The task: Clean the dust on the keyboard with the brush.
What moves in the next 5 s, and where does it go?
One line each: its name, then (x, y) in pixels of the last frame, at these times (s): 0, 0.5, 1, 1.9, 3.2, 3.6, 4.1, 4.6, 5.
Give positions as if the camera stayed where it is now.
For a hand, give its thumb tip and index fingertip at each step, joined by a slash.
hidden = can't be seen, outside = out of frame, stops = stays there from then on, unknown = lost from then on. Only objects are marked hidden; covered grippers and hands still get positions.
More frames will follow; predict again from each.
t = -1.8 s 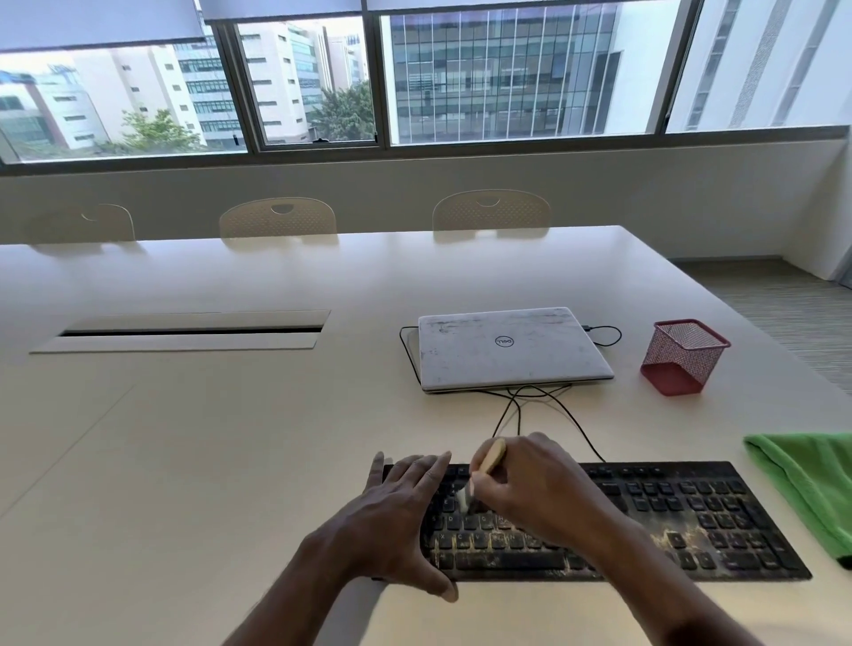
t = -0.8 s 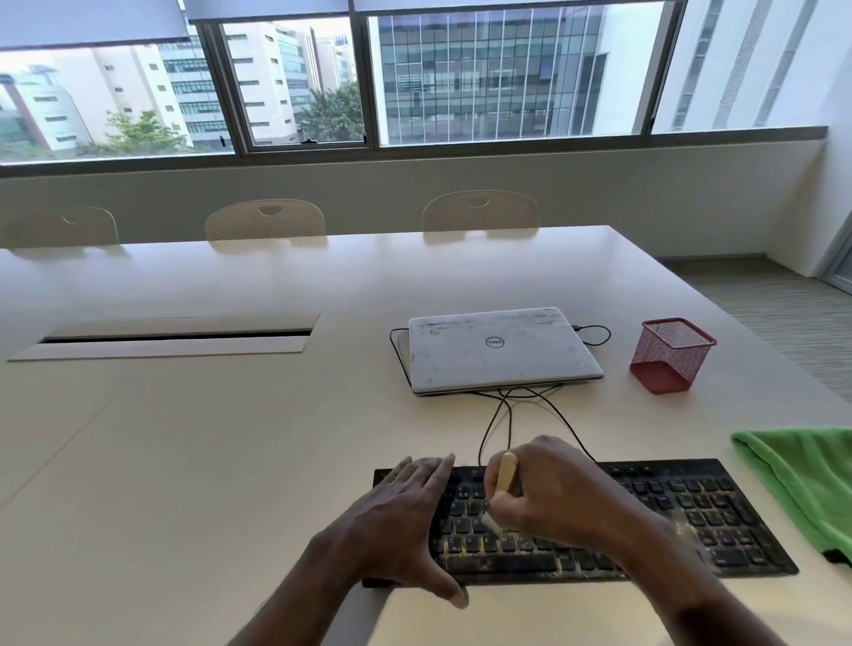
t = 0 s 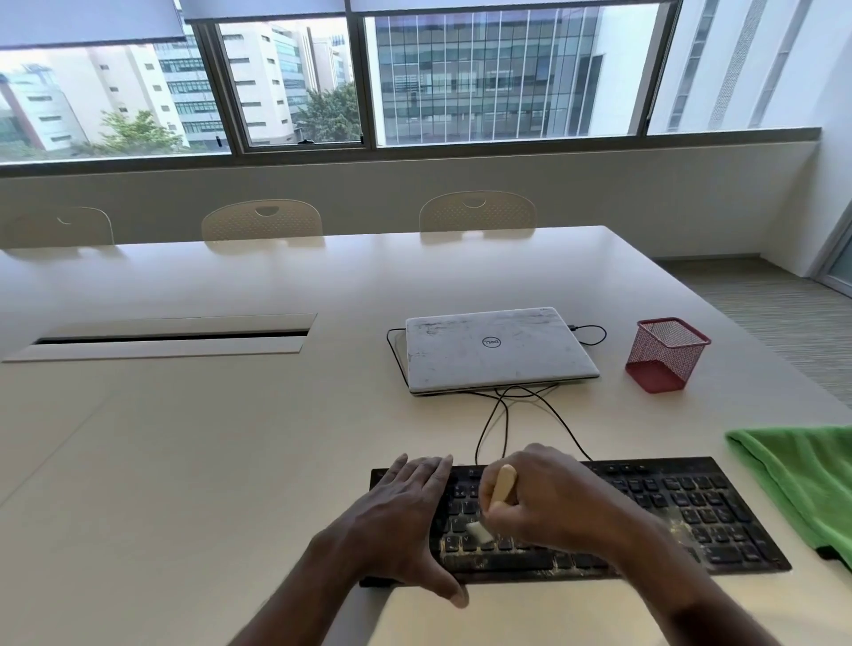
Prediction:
small wooden-handled brush: (495, 502) (501, 483) (497, 485) (522, 486) (537, 484) (517, 492) (541, 482) (535, 488) (533, 488)
left hand: (474, 592)/(452, 442) (485, 591)/(461, 445) (486, 593)/(465, 443) (498, 591)/(479, 444) (505, 590)/(487, 443) (506, 592)/(488, 444) (505, 590)/(487, 442) (507, 587)/(489, 440) (516, 589)/(499, 441)
right hand: (484, 506)/(489, 522) (487, 489)/(494, 503) (487, 492)/(488, 507) (509, 492)/(515, 505) (522, 490)/(529, 504) (507, 494)/(506, 505) (525, 479)/(533, 492) (519, 491)/(522, 504) (518, 487)/(528, 499)

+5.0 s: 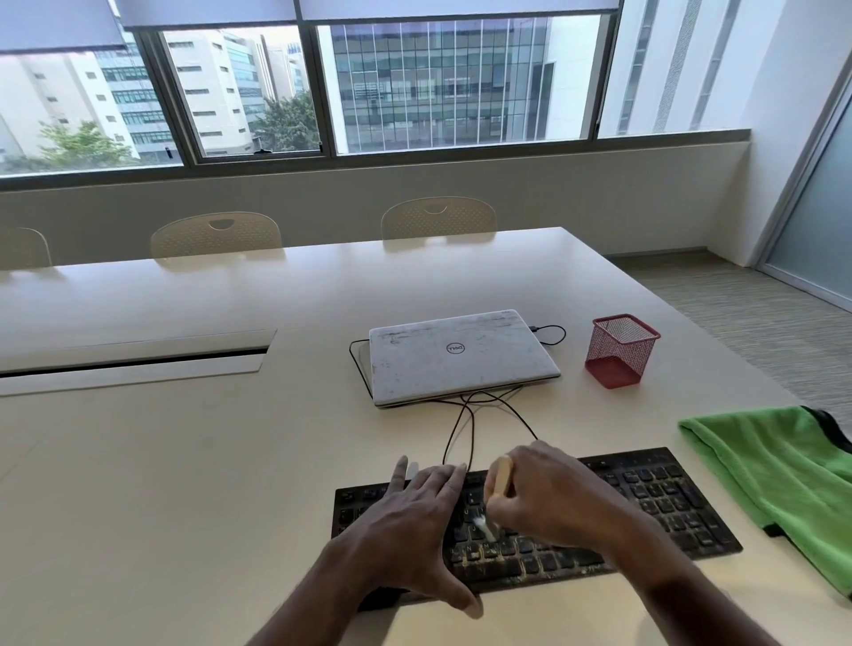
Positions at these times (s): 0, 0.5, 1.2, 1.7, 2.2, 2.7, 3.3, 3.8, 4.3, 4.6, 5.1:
small wooden-handled brush: (497, 495) (514, 471) (503, 500) (537, 482) (536, 489) (544, 493) (547, 477) (564, 480) (570, 489) (572, 486) (584, 490)
left hand: (485, 600)/(464, 450) (486, 597)/(466, 449) (495, 595)/(482, 449) (500, 597)/(487, 451) (512, 595)/(495, 448) (514, 594)/(496, 448) (523, 594)/(501, 448) (525, 593)/(502, 447) (537, 590)/(515, 447) stops
right hand: (481, 496)/(492, 507) (499, 468)/(504, 485) (490, 505)/(493, 517) (523, 484)/(527, 497) (520, 489)/(533, 505) (531, 499)/(534, 512) (531, 476)/(538, 494) (549, 488)/(553, 501) (557, 487)/(565, 507) (555, 486)/(559, 501) (575, 497)/(578, 512)

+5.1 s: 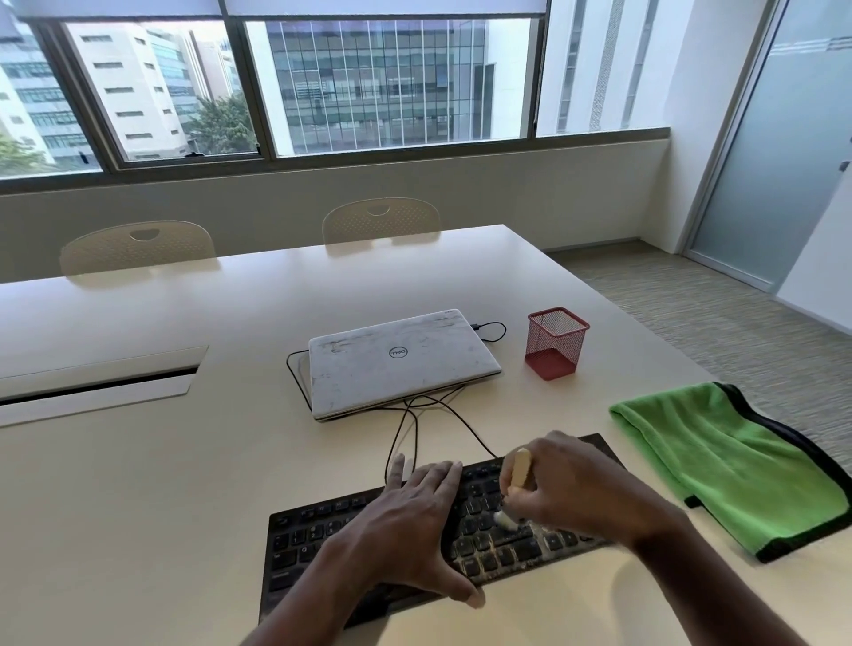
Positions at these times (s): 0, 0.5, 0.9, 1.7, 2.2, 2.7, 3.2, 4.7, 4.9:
small wooden-handled brush: (515, 487) (539, 462) (515, 453) (301, 536) (304, 538) (306, 558) (252, 576) (320, 565) (316, 524)
left hand: (484, 591)/(460, 447) (499, 588)/(474, 447) (482, 592)/(457, 448) outside/(254, 503) outside/(267, 497) outside/(270, 495) outside/(267, 494) outside/(288, 486) outside/(292, 486)
right hand: (507, 495)/(510, 510) (527, 465)/(533, 480) (502, 449)/(500, 462) (294, 541)/(291, 554) (291, 549)/(298, 569) (291, 563)/(301, 583) (243, 582)/(244, 600) (306, 577)/(313, 586) (303, 532)/(306, 546)

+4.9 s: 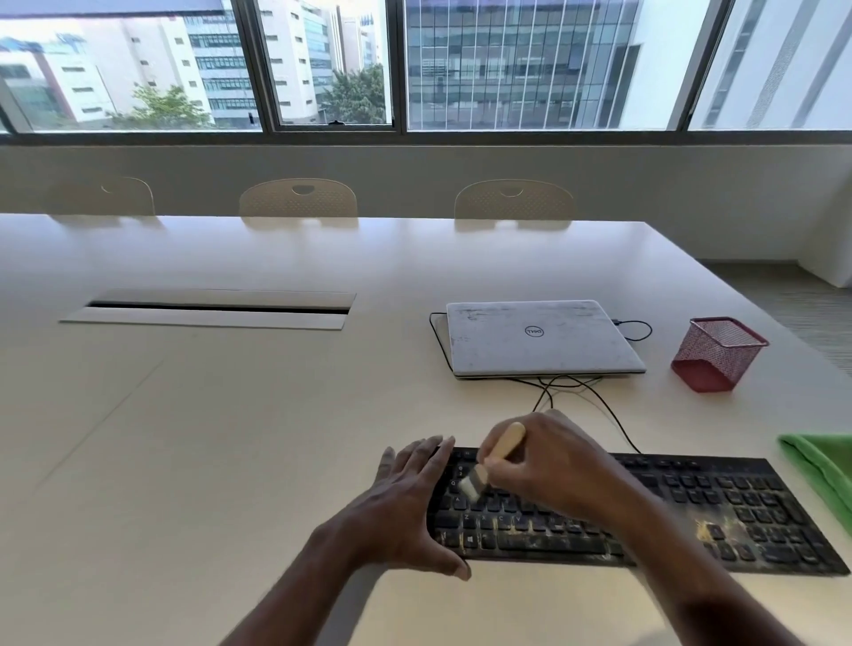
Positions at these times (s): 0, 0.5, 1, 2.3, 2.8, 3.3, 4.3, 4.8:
small wooden-handled brush: (493, 459) (476, 477) (492, 467) (474, 483) (496, 467) (513, 488) (523, 507) (517, 487)
left hand: (474, 571)/(449, 426) (476, 567)/(447, 426) (477, 567)/(449, 427) (482, 567)/(457, 430) (492, 568)/(467, 429) (496, 569)/(470, 427) stops
right hand: (481, 464)/(482, 476) (463, 469)/(481, 498) (476, 459)/(495, 489) (459, 473)/(485, 497) (478, 459)/(509, 488) (497, 482)/(521, 504) (514, 513)/(512, 522) (500, 474)/(520, 502)

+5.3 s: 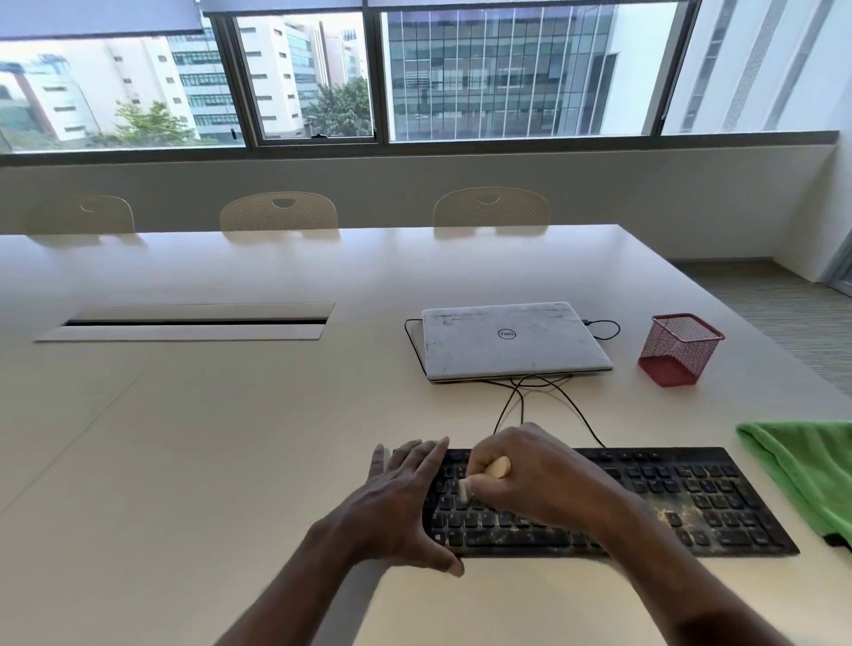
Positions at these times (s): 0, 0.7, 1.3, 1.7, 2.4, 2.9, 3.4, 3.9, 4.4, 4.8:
small wooden-handled brush: (487, 476) (492, 469) (498, 473) (508, 485) (513, 474) (512, 478) (533, 484) (528, 471) (531, 482) (538, 488)
left hand: (466, 566)/(444, 427) (466, 565)/(443, 427) (471, 566)/(449, 428) (470, 566)/(450, 428) (475, 565)/(457, 428) (482, 567)/(464, 427) (482, 566)/(465, 428) (495, 567)/(480, 429) (497, 565)/(477, 430) (505, 566)/(484, 432)
right hand: (461, 478)/(470, 488) (478, 466)/(485, 475) (481, 473)/(489, 481) (496, 493)/(498, 498) (500, 475)/(506, 484) (498, 479)/(505, 492) (523, 493)/(528, 499) (517, 476)/(522, 488) (513, 485)/(522, 496) (527, 495)/(533, 504)

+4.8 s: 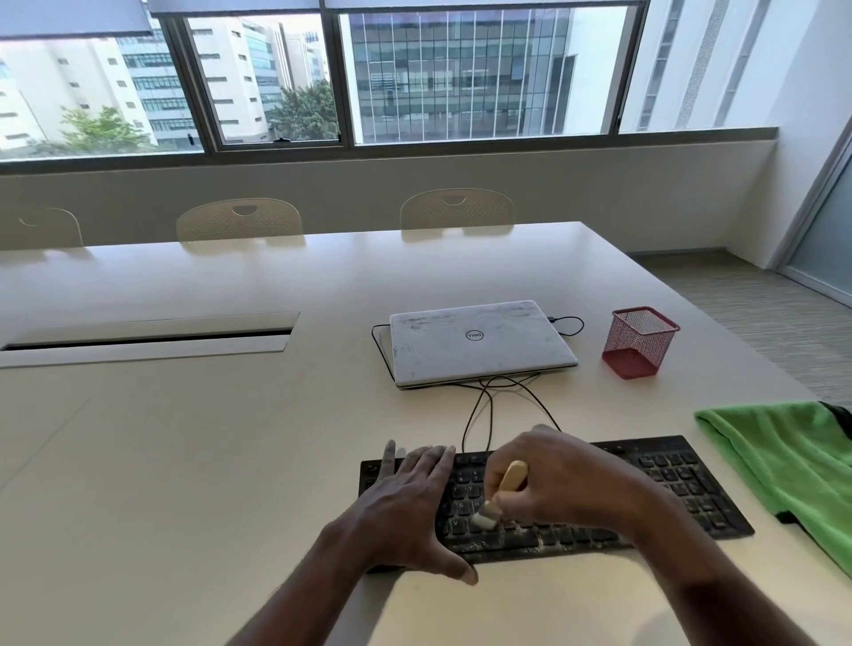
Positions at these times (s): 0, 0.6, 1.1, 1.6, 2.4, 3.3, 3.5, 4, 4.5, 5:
small wooden-handled brush: (503, 493) (514, 482) (518, 499) (529, 477) (533, 497) (551, 468) (551, 487) (560, 486) (573, 487) (568, 495)
left hand: (477, 572)/(453, 437) (480, 572)/(455, 436) (482, 575)/(457, 437) (487, 572)/(462, 439) (499, 572)/(471, 438) (516, 570)/(491, 437) (517, 570)/(493, 437) (526, 568)/(501, 436) (534, 569)/(509, 436) (536, 567)/(510, 437)
right hand: (493, 501)/(499, 509) (499, 483)/(509, 496) (507, 504)/(514, 517) (518, 480)/(525, 494) (519, 502)/(529, 514) (534, 466)/(540, 479) (531, 485)/(543, 496) (546, 495)/(552, 501) (560, 489)/(569, 500) (551, 505)/(552, 508)

